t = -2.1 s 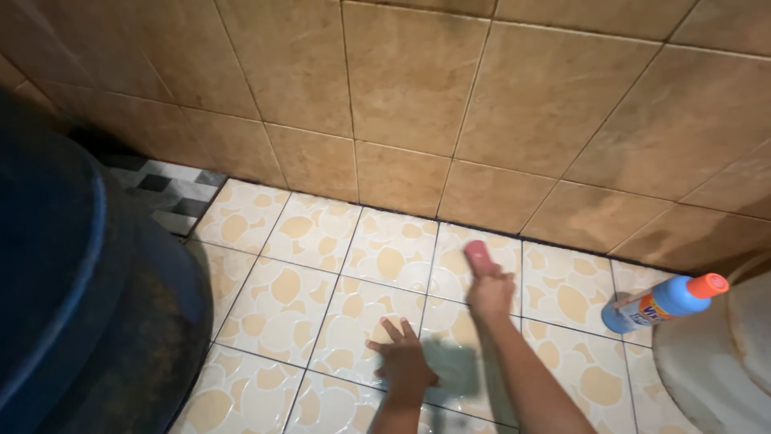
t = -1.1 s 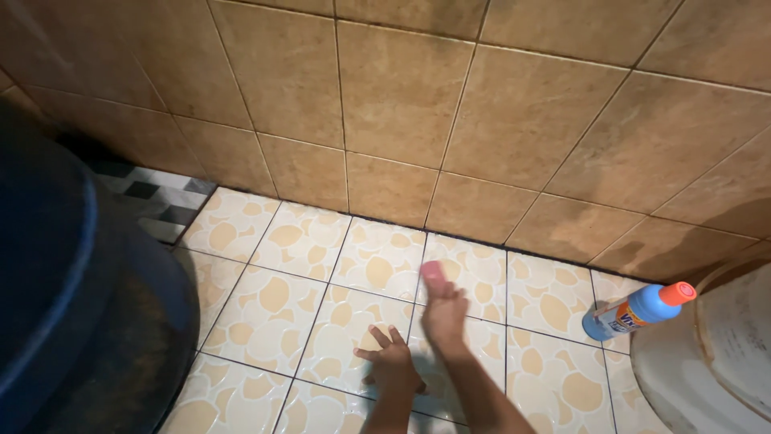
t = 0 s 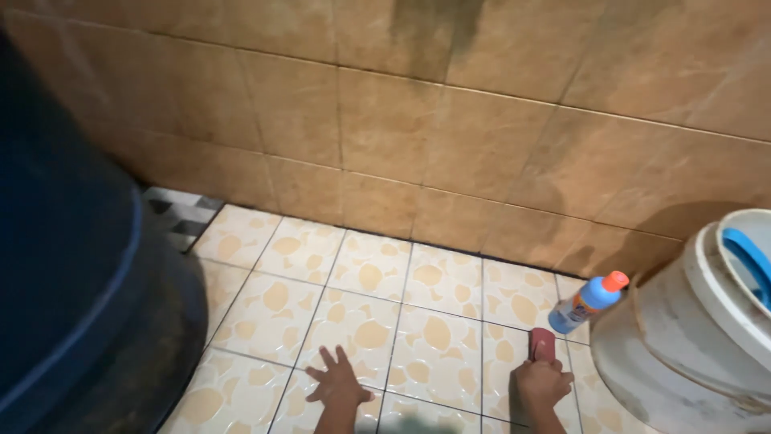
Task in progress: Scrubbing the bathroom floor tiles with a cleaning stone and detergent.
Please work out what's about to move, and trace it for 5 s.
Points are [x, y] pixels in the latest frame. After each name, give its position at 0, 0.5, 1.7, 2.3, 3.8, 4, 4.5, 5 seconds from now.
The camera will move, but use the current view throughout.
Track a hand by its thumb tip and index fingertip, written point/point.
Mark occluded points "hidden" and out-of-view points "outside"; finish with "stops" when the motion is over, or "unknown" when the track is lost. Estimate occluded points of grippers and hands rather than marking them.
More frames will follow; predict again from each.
pink cleaning stone: [542, 346] [412, 315] [489, 327] [339, 315] [356, 285] [386, 269] [352, 260] [393, 271]
right hand: [523, 362]/[537, 349] [402, 335]/[414, 327] [476, 344]/[495, 344] [343, 331]/[347, 317] [362, 301]/[355, 285] [388, 285]/[379, 274] [358, 276]/[355, 263] [397, 287]/[392, 274]

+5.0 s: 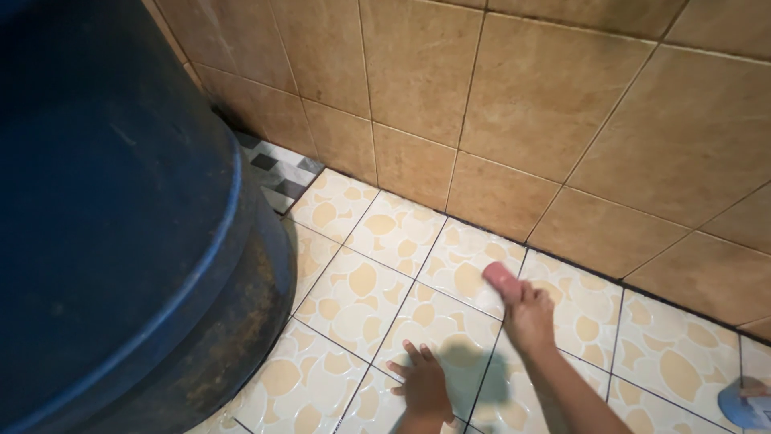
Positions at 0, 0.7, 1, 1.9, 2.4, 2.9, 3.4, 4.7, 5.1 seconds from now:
pink cleaning stone: [502, 280] [446, 280] [485, 285] [452, 329] [469, 290] [466, 339] [437, 301] [416, 353] [475, 316]
left hand: [455, 420]/[419, 346] [456, 420]/[421, 345] [451, 414]/[422, 343] [453, 417]/[420, 340] [441, 426]/[387, 361] [429, 416]/[386, 358] [405, 365]/[385, 354] [426, 413]/[380, 366] [432, 422]/[371, 364]
right hand: [504, 299]/[500, 282] [452, 302]/[447, 279] [486, 306]/[482, 283] [459, 352]/[454, 329] [466, 315]/[471, 300] [468, 363]/[469, 340] [435, 325]/[448, 322] [425, 379]/[420, 354] [475, 339]/[476, 317]

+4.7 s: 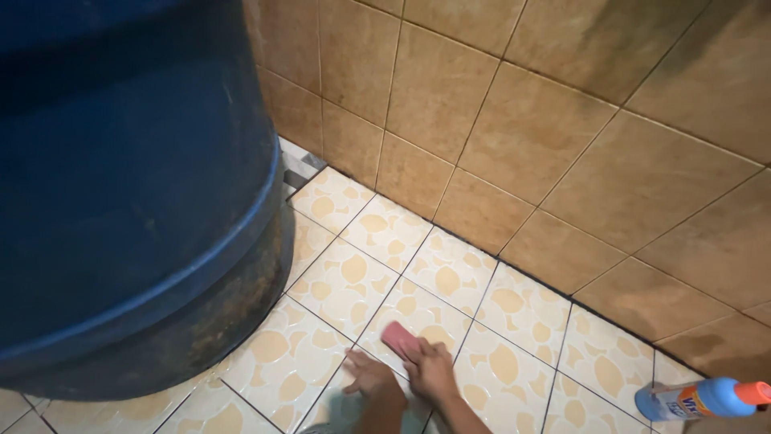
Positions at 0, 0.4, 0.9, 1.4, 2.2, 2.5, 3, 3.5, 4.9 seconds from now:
pink cleaning stone: [401, 340] [455, 313] [398, 328] [471, 298] [467, 294] [459, 263] [444, 284] [459, 252] [505, 302]
left hand: [402, 398]/[364, 352] [408, 404]/[357, 349] [403, 400]/[358, 348] [420, 386]/[382, 326] [421, 388]/[386, 327] [422, 388]/[386, 327] [421, 388]/[387, 325] [421, 389]/[387, 325] [408, 382]/[389, 329]
right hand: [407, 364]/[405, 341] [453, 334]/[456, 315] [408, 349]/[407, 333] [468, 315]/[479, 306] [470, 311]/[472, 298] [455, 280]/[458, 270] [448, 303]/[445, 286] [457, 270]/[457, 260] [506, 324]/[505, 305]

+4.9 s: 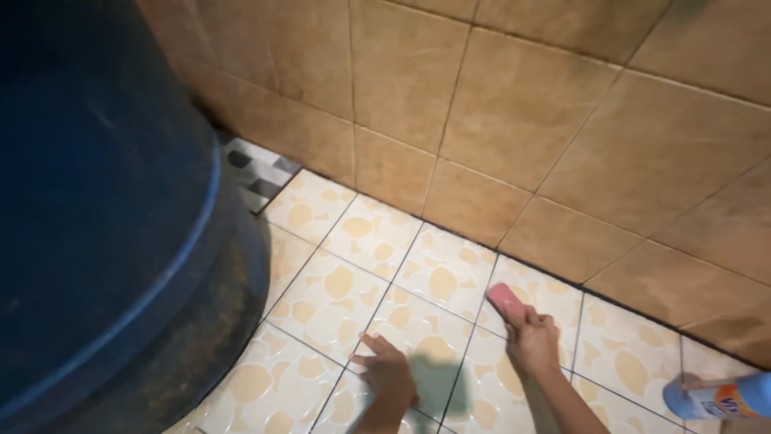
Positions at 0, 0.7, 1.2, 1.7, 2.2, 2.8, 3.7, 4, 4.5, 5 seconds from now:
pink cleaning stone: [506, 301] [496, 300] [566, 299] [488, 292] [560, 296] [492, 319] [478, 356] [547, 386] [476, 351] [540, 399]
left hand: [406, 402]/[381, 344] [419, 405]/[372, 337] [418, 405]/[368, 338] [417, 406]/[369, 337] [419, 407]/[369, 337] [420, 411]/[371, 342] [439, 417]/[409, 350] [431, 388]/[407, 351] [425, 383]/[404, 350] [426, 390]/[410, 354]
right hand: [509, 325]/[506, 305] [504, 323]/[501, 310] [564, 321]/[562, 301] [498, 311]/[490, 296] [556, 315]/[558, 296] [500, 335]/[496, 327] [479, 382]/[480, 356] [541, 411]/[552, 395] [483, 378]/[492, 368] [539, 429]/[541, 399]

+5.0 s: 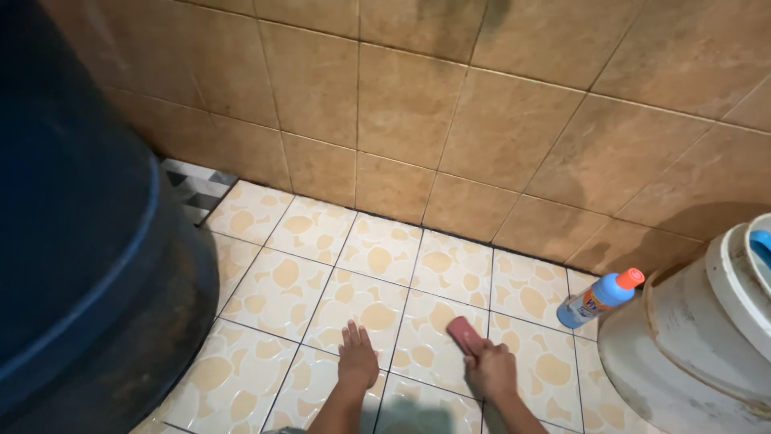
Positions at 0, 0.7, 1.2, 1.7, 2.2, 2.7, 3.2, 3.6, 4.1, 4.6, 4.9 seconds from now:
pink cleaning stone: [465, 335] [408, 343] [468, 333] [438, 338] [532, 339] [524, 334] [493, 370] [537, 333] [485, 333] [523, 301] [465, 289]
left hand: [375, 351]/[359, 324] [369, 358]/[357, 327] [399, 359]/[384, 326] [401, 363]/[390, 330] [420, 377]/[394, 328] [421, 377]/[395, 327] stops
right hand: [466, 358]/[466, 335] [411, 364]/[415, 349] [465, 354]/[467, 332] [447, 361]/[441, 337] [532, 355]/[530, 345] [518, 352]/[523, 328] [510, 393]/[500, 377] [539, 352]/[532, 328] [494, 346]/[494, 341] [519, 317]/[519, 299] [469, 302]/[472, 306]

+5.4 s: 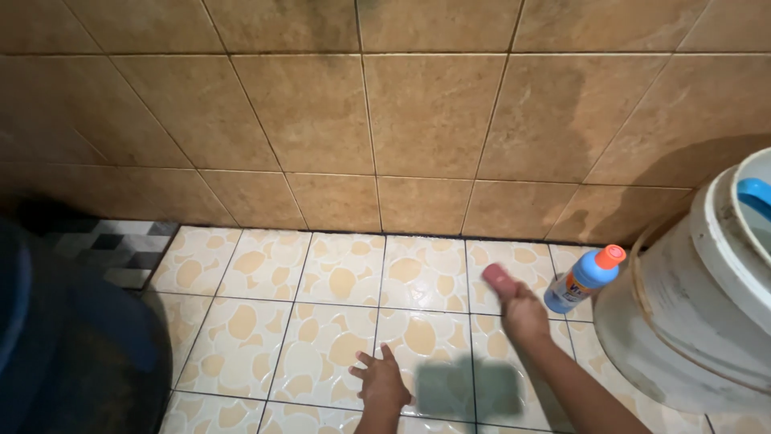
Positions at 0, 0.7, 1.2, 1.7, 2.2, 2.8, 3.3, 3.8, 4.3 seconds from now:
pink cleaning stone: [500, 281] [407, 294] [518, 257] [405, 268] [477, 252] [405, 253] [442, 254] [513, 269] [507, 322]
right hand: [502, 292]/[513, 289] [414, 299]/[413, 295] [505, 263]/[511, 259] [417, 278]/[408, 267] [477, 259]/[482, 263] [405, 256]/[413, 261] [442, 264]/[451, 265] [510, 283]/[515, 272] [508, 332]/[515, 325]

